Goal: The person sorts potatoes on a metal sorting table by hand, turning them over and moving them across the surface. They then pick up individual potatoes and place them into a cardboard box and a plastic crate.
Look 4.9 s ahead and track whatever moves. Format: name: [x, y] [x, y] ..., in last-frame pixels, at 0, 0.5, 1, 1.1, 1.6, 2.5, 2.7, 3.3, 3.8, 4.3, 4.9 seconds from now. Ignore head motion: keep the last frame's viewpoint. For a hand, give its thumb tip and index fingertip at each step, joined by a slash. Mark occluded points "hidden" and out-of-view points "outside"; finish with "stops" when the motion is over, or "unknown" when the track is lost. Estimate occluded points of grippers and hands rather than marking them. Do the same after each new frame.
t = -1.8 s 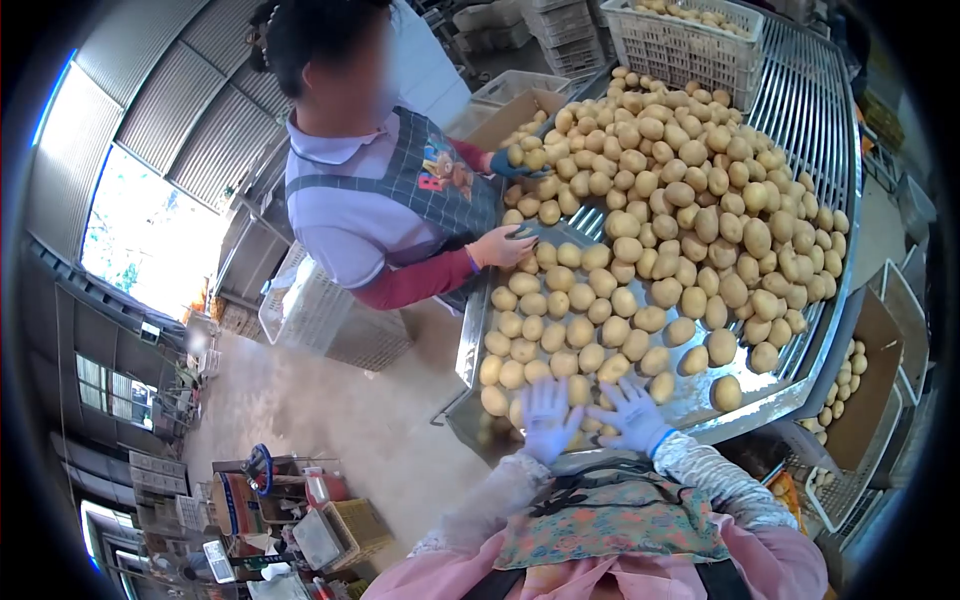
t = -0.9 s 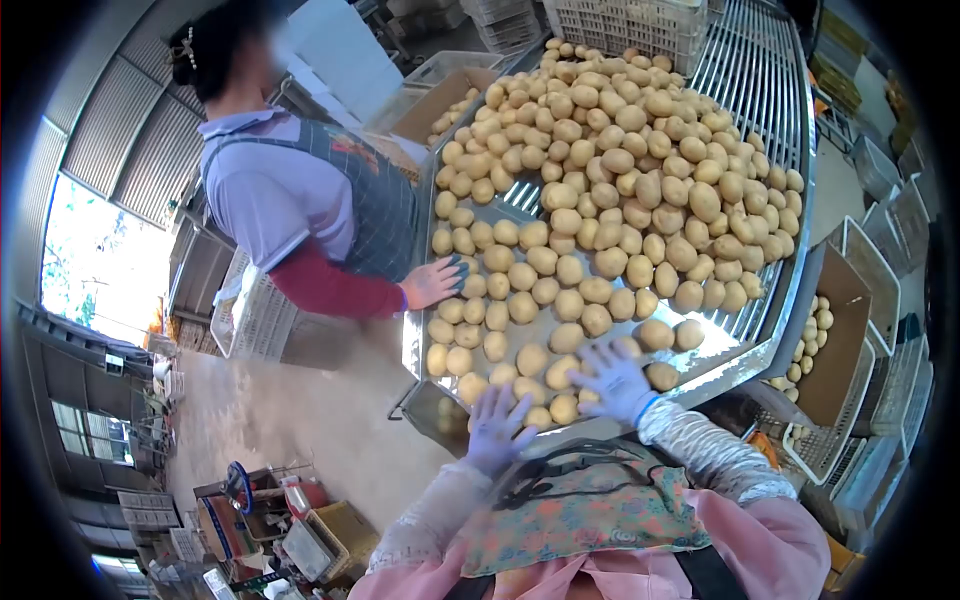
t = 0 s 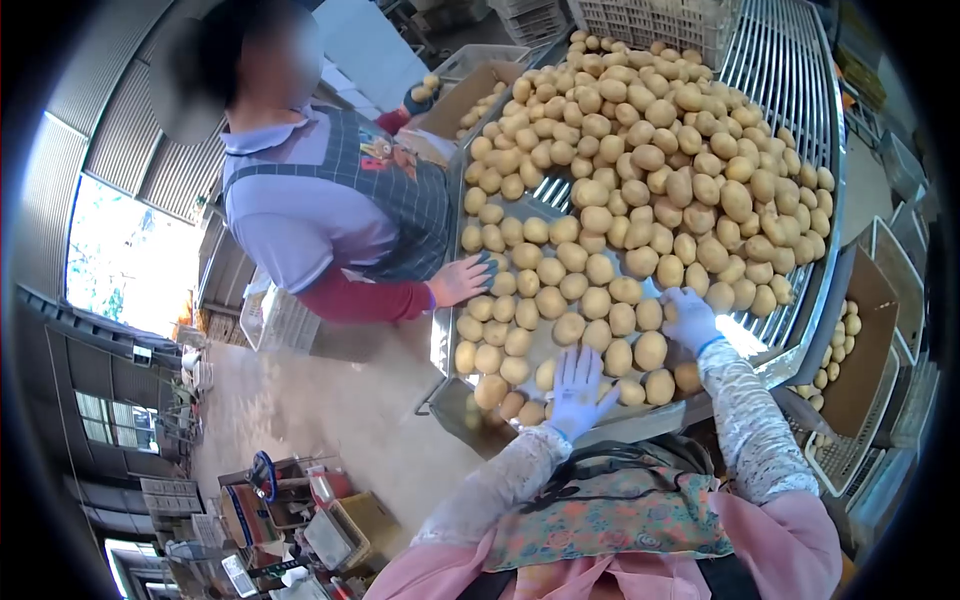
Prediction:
loose batch of yellow potatoes: [570, 345] [567, 330] [553, 366] [555, 360] [549, 359] [556, 357] [545, 361] [532, 347] [545, 355] [557, 366] [566, 355]
yellow potato: [670, 312] [863, 366] hidden hidden hidden hidden hidden hidden hidden hidden hidden
yellow potato: hidden hidden hidden hidden hidden hidden hidden hidden hidden [639, 397] [655, 413]
left hand: [611, 391]/[596, 352] [587, 348]/[558, 317] [551, 425]/[550, 394] [566, 411]/[558, 380] [532, 393]/[501, 367] [554, 370]/[534, 340] [555, 404]/[547, 374] [551, 372]/[531, 344] [538, 360]/[514, 332] [565, 409]/[557, 375] [644, 407]/[640, 374]
right hand: [672, 326]/[670, 298] [851, 363]/[869, 351] [614, 403]/[609, 366] [595, 400]/[588, 373] [654, 274]/[656, 243] [588, 424]/[577, 395] [602, 413]/[582, 395] [569, 418]/[548, 408] [581, 372]/[562, 340] [634, 410]/[632, 371] [663, 391]/[653, 380]

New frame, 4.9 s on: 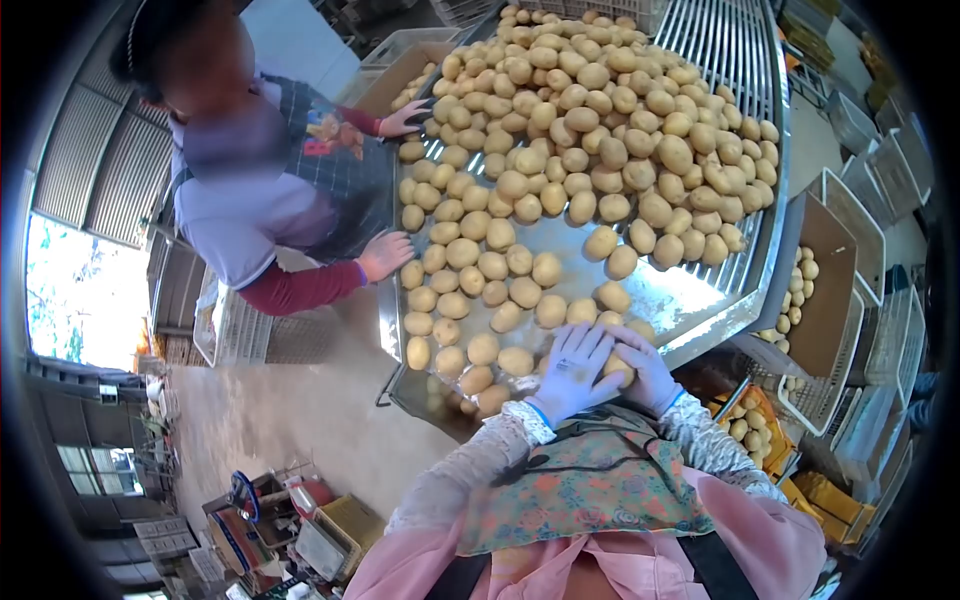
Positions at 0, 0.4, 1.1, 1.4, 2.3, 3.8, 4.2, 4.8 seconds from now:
yellow potato: hidden hidden hidden hidden [644, 243] [810, 290] hidden hidden
yellow potato: hidden hidden hidden hidden hidden [671, 321] [634, 318] [742, 277]
left hand: [606, 365]/[597, 333] [531, 322]/[499, 304] [529, 365]/[498, 328] [517, 320]/[482, 295] [565, 385]/[565, 351] [530, 389]/[531, 350] [550, 393]/[543, 355] [497, 350]/[475, 323]
right hand: [623, 347]/[611, 337] [739, 377]/[743, 356] [614, 316]/[612, 303] [657, 237]/[660, 205] [637, 249]/[637, 217] [801, 287]/[821, 272] [630, 326]/[627, 287] [763, 272]/[741, 249]

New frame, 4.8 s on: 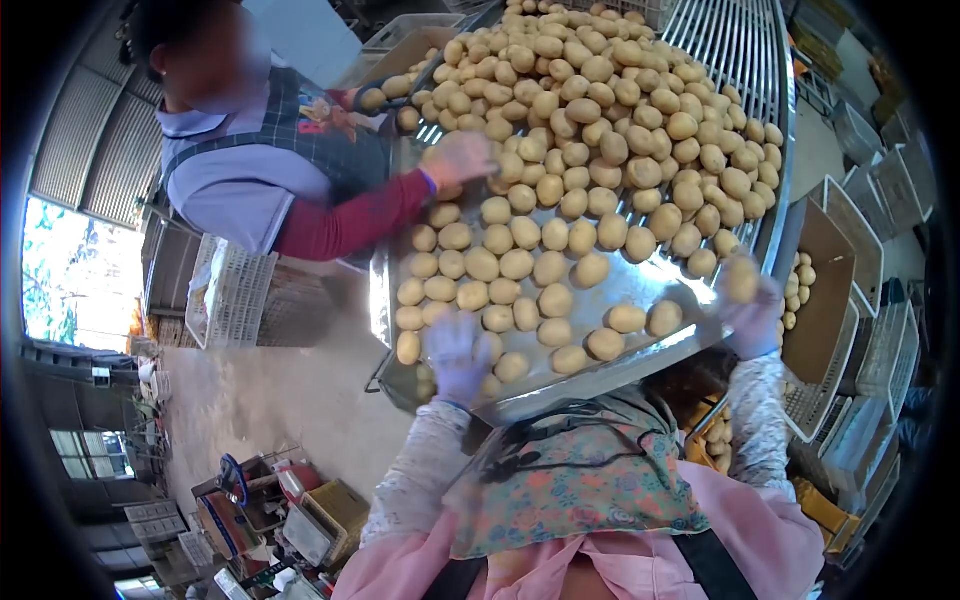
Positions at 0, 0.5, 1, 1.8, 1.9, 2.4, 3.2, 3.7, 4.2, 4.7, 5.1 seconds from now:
loose batch of yellow potatoes: [495, 312] [506, 314] [495, 308] [501, 306] [502, 303] [492, 323] [507, 303] [504, 321] [493, 312] [498, 307] [514, 298]
yellow potato: [665, 318] [660, 316] [794, 285] hidden hidden hidden hidden hidden hidden hidden hidden
yellow potato: hidden hidden hidden hidden hidden hidden hidden hidden [612, 198] [655, 292] hidden
left hand: [488, 340]/[467, 312] [523, 383]/[519, 350] [495, 349]/[476, 322] [492, 322]/[457, 305] [523, 317]/[485, 297] [482, 348]/[450, 325] [500, 281]/[464, 261] [500, 390]/[491, 354] [534, 379]/[528, 344] [499, 338]/[478, 303] [586, 329]/[570, 288]
right hand: [761, 275]/[740, 251] [654, 333]/[660, 300] [786, 292]/[806, 274] [803, 295]/[829, 284] [758, 281]/[778, 250] [534, 356]/[515, 336] [745, 364]/[753, 332] [577, 359]/[566, 321] [608, 212]/[611, 181] [652, 283]/[650, 271] [713, 291]/[722, 253]

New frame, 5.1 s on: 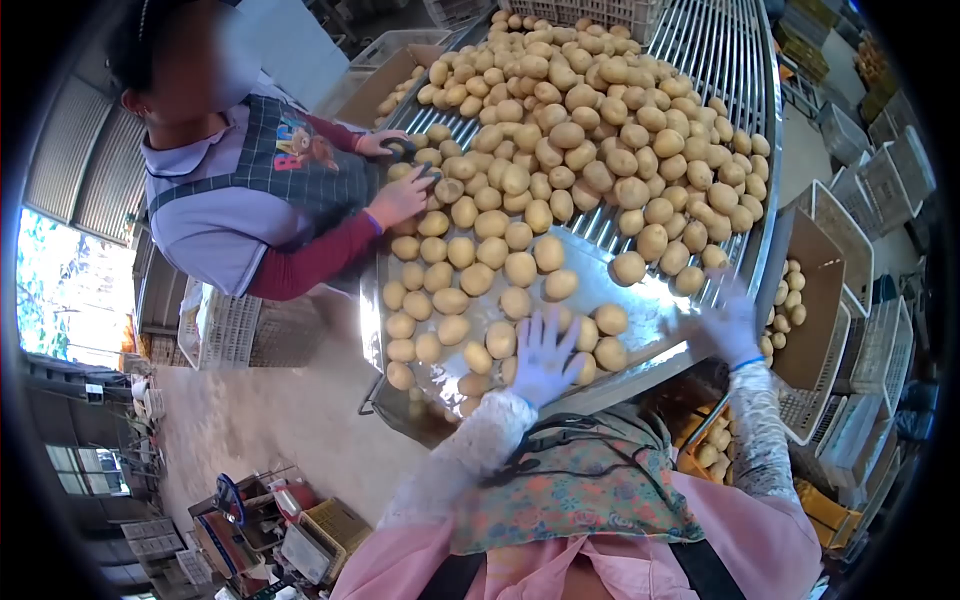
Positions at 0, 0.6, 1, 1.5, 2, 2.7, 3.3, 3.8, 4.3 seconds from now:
loose batch of yellow potatoes: [502, 322] [482, 328] [487, 327] [504, 302] [495, 323] [480, 344] [511, 335] [507, 321] [481, 340]
yellow potato: hidden [655, 210] [602, 299] [644, 306] [807, 293] hidden hidden hidden hidden
yellow potato: hidden hidden hidden hidden hidden hidden hidden [648, 338] [802, 297]
left hand: [575, 351]/[558, 312] [532, 390]/[520, 355] [563, 371]/[553, 335] [589, 318]/[583, 290] [525, 403]/[523, 363] [488, 392]/[462, 359] [535, 395]/[528, 357] [584, 322]/[566, 287] [493, 407]/[484, 371]
right hand: [701, 309]/[710, 272] [644, 217]/[657, 194] [604, 315]/[598, 278] [644, 319]/[646, 297] [792, 294]/[800, 292] [737, 281]/[751, 258] [602, 366]/[600, 322] [634, 359]/[637, 332] [792, 300]/[815, 288]

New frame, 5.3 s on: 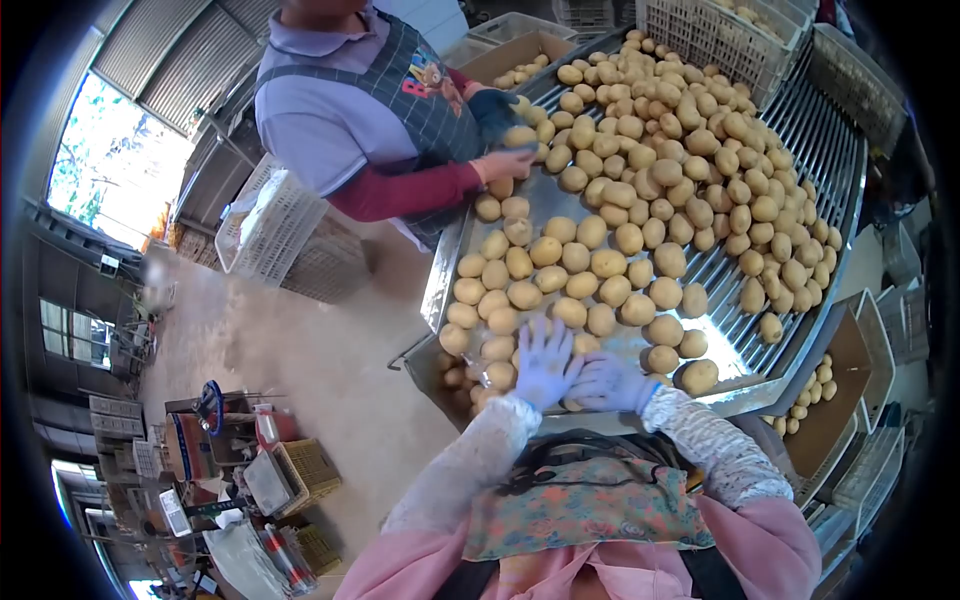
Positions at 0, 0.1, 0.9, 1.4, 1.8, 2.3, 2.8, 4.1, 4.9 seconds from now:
loose batch of yellow potatoes: [547, 312] [555, 327] [546, 316] [565, 309] [610, 332] [574, 329] [572, 324] [558, 321] [572, 327]
pair of yellow potatoes: hidden hidden [634, 280] [665, 387] [769, 416] hidden hidden hidden hidden
left hand: [568, 361]/[557, 329] [564, 391]/[560, 359] [558, 365]/[563, 341] [584, 308]/[576, 276] [682, 412]/[701, 381] [620, 395]/[620, 353] [604, 372]/[588, 329] [571, 389]/[573, 352] [555, 385]/[557, 346]
right hand: [583, 411]/[562, 396] [606, 406]/[585, 386] [629, 294]/[628, 270] [663, 367]/[655, 367] [787, 413]/[778, 396] [718, 367]/[736, 334] [752, 332]/[768, 308] [642, 281]/[657, 256] [652, 397]/[657, 360]

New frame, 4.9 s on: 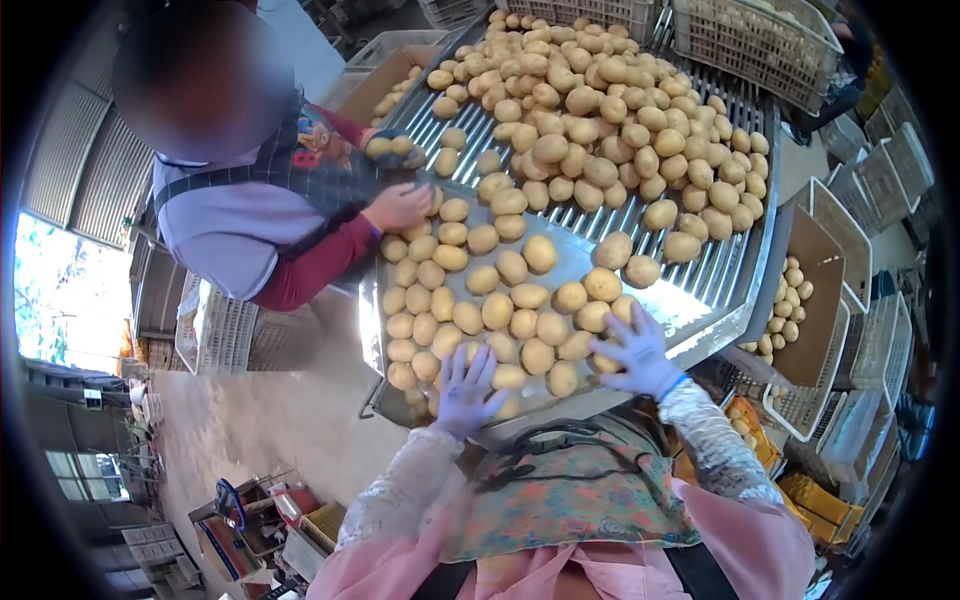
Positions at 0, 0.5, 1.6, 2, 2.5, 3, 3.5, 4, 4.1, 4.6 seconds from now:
loose batch of yellow potatoes: [502, 330] [504, 322] [476, 337] [477, 348] [478, 336] [491, 330] [457, 343] [467, 319] [472, 310] [483, 338]
yellow potato: hidden hidden hidden [577, 318] [611, 306] hidden hidden hidden hidden hidden
left hand: [507, 389]/[495, 352] [522, 376]/[508, 343] [463, 348]/[437, 325] [485, 414]/[473, 385] [513, 385]/[492, 354] [536, 359]/[518, 323] [453, 365]/[432, 343] [471, 350]/[443, 322] [485, 321]/[453, 297] [484, 393]/[477, 368]
right hand: [607, 370]/[599, 334] [559, 398]/[542, 375] [787, 287]/[802, 274] [593, 346]/[575, 314] [608, 315]/[609, 288] [654, 343]/[654, 299] [512, 414]/[485, 381] [602, 247]/[601, 212] [560, 273]/[559, 238] [534, 393]/[511, 368]

